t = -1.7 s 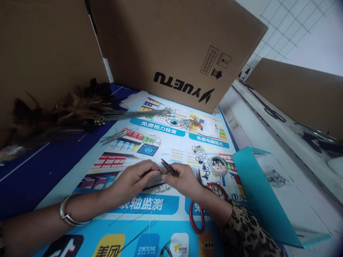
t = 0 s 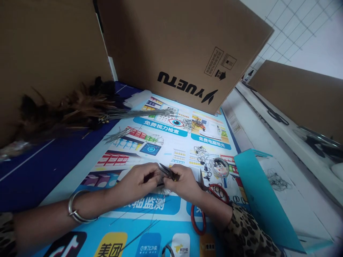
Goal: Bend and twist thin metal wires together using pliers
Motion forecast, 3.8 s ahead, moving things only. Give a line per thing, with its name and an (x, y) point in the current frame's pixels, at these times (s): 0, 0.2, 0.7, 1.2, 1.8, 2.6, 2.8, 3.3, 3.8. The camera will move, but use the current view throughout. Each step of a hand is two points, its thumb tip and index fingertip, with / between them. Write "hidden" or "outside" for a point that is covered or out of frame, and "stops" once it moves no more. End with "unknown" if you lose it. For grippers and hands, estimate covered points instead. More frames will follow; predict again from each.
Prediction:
left hand: (159, 176)/(156, 182) (160, 174)/(159, 181) (157, 170)/(149, 180) (158, 168)/(147, 180) (160, 169)/(156, 180) (158, 170)/(150, 179) (158, 171)/(152, 180) (158, 174)/(154, 182) (158, 181)/(157, 186)
right hand: (167, 179)/(171, 182) (167, 181)/(170, 184) (165, 179)/(170, 182) (165, 178)/(166, 178) (163, 179)/(164, 180) (168, 177)/(170, 175) (167, 177)/(168, 176) (165, 179)/(169, 175) (165, 182)/(167, 177)

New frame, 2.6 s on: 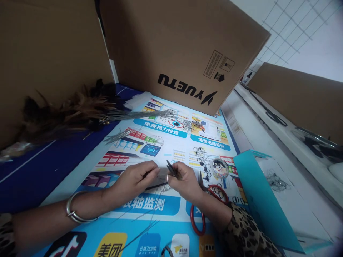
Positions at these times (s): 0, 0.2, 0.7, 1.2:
small dark pliers: (172, 170) (171, 171) (169, 173) (166, 175)
left hand: (157, 170)/(150, 180) (158, 171)/(152, 180) (158, 174)/(154, 183) (158, 181)/(157, 186)

